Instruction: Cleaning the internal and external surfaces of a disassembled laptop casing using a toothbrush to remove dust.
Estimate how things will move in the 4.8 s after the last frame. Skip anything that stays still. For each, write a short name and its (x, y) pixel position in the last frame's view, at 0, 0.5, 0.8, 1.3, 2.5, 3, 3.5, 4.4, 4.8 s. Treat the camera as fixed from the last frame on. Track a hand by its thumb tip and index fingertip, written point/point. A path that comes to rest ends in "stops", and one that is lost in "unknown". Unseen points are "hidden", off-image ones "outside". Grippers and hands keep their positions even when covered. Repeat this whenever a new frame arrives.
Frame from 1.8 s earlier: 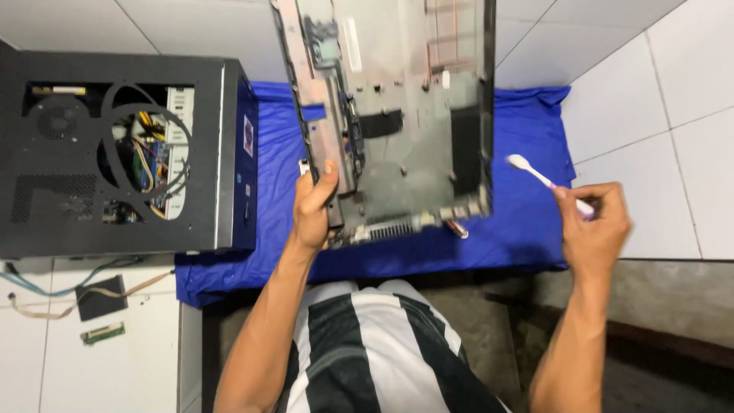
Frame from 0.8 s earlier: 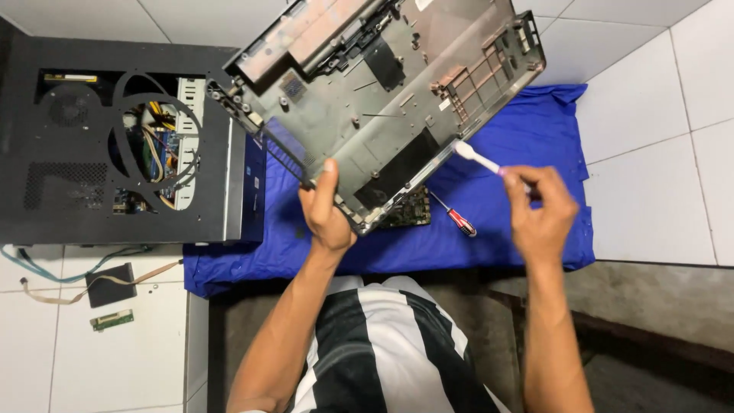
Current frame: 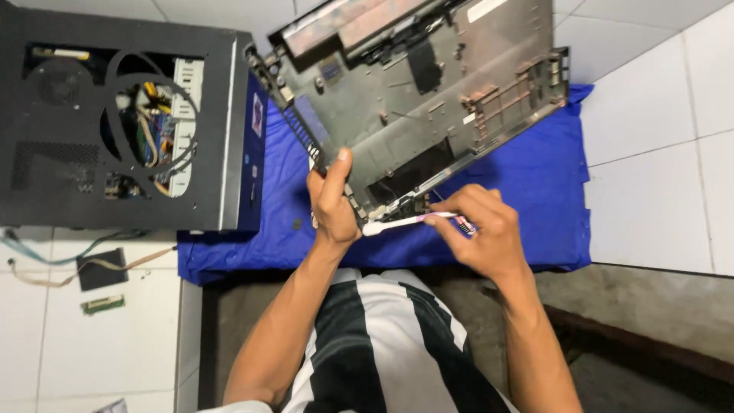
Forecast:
black laptop bottom casing: (411, 86) (390, 73) (377, 69) (393, 78) (350, 78) (352, 95) (368, 94) (396, 100) (394, 98)
white and purple toothbrush: (415, 219) (385, 225) (378, 236) (369, 219) (410, 204) (392, 189) (392, 200) (391, 214) (394, 220)
left hand: (341, 151)/(351, 138) (331, 139)/(339, 126) (314, 137)/(333, 127) (320, 135)/(332, 135) (335, 147)/(362, 129) (315, 155)/(326, 128) (318, 147)/(346, 124) (338, 141)/(363, 126) (313, 138)/(348, 124)
right hand: (425, 216)/(432, 214) (396, 243)/(393, 237) (393, 257)/(389, 246) (383, 239)/(378, 229) (415, 218)/(417, 205) (407, 216)/(403, 204) (417, 233)/(411, 226) (406, 242)/(400, 232) (411, 249)/(403, 234)

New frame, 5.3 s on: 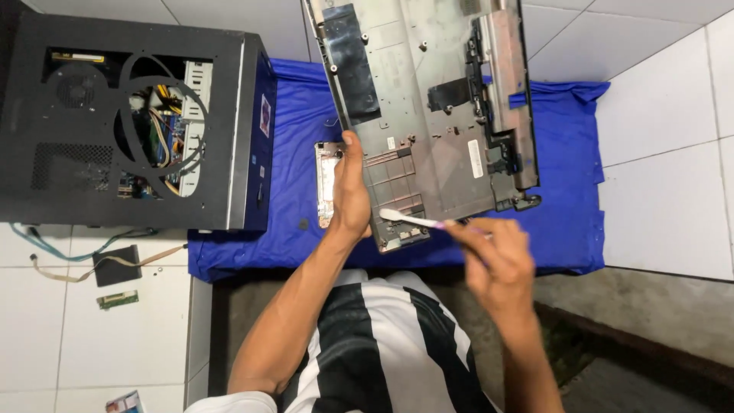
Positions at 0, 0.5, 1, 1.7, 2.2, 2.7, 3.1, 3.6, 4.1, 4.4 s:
black laptop bottom casing: (422, 112) (428, 117) (423, 118) (409, 103) (446, 98) (412, 93) (433, 110) (473, 139) (469, 152) (471, 159)
white and purple toothbrush: (431, 224) (442, 223) (460, 230) (608, 211) (517, 210) (420, 223) (448, 197) (441, 183) (430, 201) (445, 202)
left hand: (345, 127)/(362, 125) (350, 135)/(385, 140) (347, 134)/(383, 136) (325, 115)/(370, 119) (346, 159)/(398, 115) (332, 160)/(298, 152) (297, 128)/(318, 136) (320, 143)/(332, 147) (320, 159)/(330, 150) (333, 162)/(336, 147)
right hand: (466, 237)/(448, 228) (470, 234)/(459, 230) (487, 236)/(479, 232) (591, 223)/(604, 205) (470, 209)/(475, 196) (404, 223)/(416, 226) (472, 207)/(472, 202) (457, 182)/(464, 184) (445, 196)/(452, 198) (466, 194)/(475, 194)

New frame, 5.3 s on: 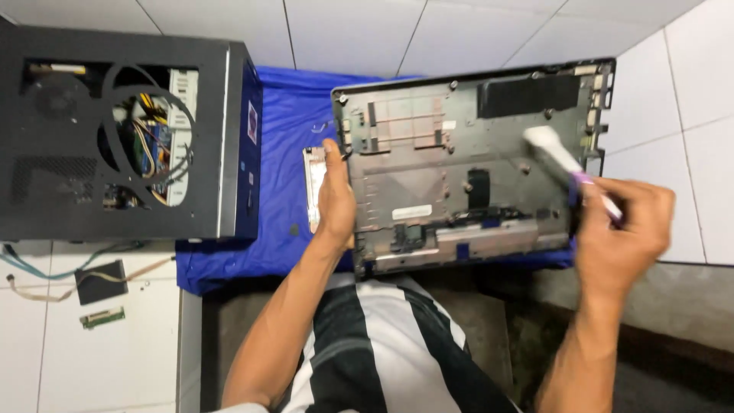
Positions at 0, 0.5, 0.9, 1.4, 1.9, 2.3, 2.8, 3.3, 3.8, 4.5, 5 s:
black laptop bottom casing: (470, 166) (436, 113) (374, 88) (383, 99) (413, 113) (441, 140) (395, 120) (502, 157) (491, 164) stops
white and purple toothbrush: (576, 173) (545, 198) (427, 211) (402, 205) (394, 205) (403, 183) (462, 207) (511, 224) (479, 217) (383, 218) (376, 221)
left hand: (331, 136)/(342, 142) (337, 164)/(384, 141) (277, 142)/(328, 137) (295, 151)/(331, 139) (313, 153)/(340, 150) (352, 145)/(378, 146) (357, 163)/(353, 153) (318, 219)/(310, 213) (325, 240)/(310, 216) (343, 257)/(351, 218) (356, 263)/(358, 218)
right hand: (585, 179)/(597, 187) (504, 187)/(499, 177) (441, 228)/(465, 200) (428, 233)/(419, 220) (423, 225)/(413, 215) (422, 206)/(412, 190) (455, 205)/(445, 210) (500, 206)/(497, 216) (461, 212)/(462, 224) (383, 239)/(383, 217) (377, 242)/(375, 224)

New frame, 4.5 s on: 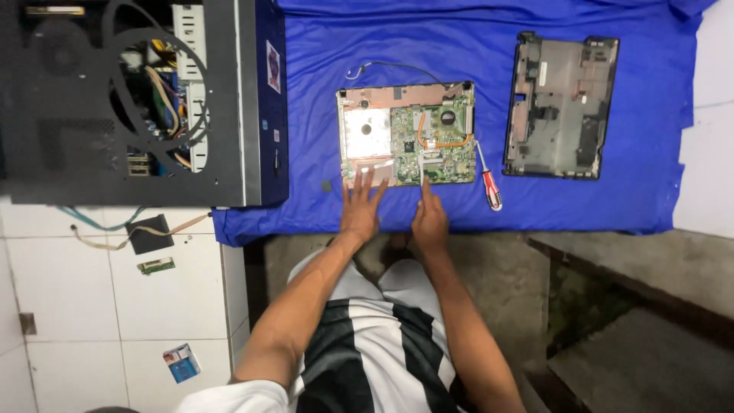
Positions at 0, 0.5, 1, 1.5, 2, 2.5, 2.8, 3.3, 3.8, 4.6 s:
white and purple toothbrush: (422, 179) (414, 181) (406, 191) (404, 192) (401, 184) (414, 143) (413, 158) (427, 171) (429, 183) (405, 183)
left hand: (376, 220)/(386, 179) (390, 226)/(394, 178) (393, 230)/(394, 178) (394, 227)/(394, 179) (386, 229)/(391, 180) stops
right hand: (421, 202)/(423, 178) (414, 206)/(413, 185) (410, 220)/(408, 197) (405, 221)/(407, 198) (398, 212)/(397, 188) (416, 168)/(412, 146) (420, 178)/(413, 163) (439, 191)/(428, 179) (449, 199)/(433, 186) (402, 208)/(404, 188)

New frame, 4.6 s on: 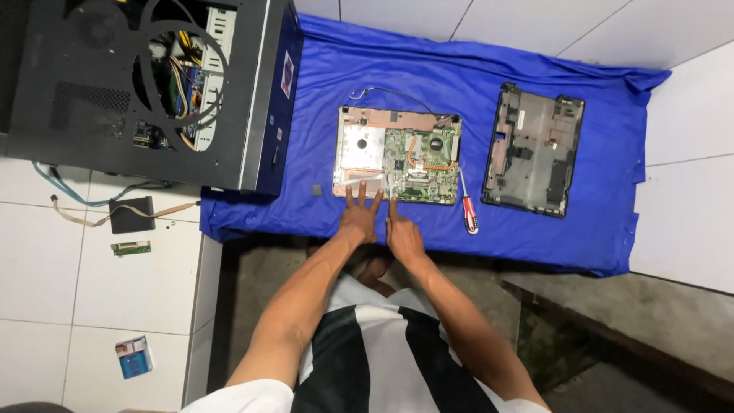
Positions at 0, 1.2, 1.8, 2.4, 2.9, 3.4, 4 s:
white and purple toothbrush: (392, 196) (417, 209) (418, 198) (448, 188) (427, 211) (437, 214) (409, 209)
right hand: (386, 219)/(390, 202) (424, 240)/(417, 212) (427, 219)/(419, 200) (463, 206)/(451, 193) (444, 227)/(431, 216) (454, 232)/(442, 219) (426, 224)/(414, 208)

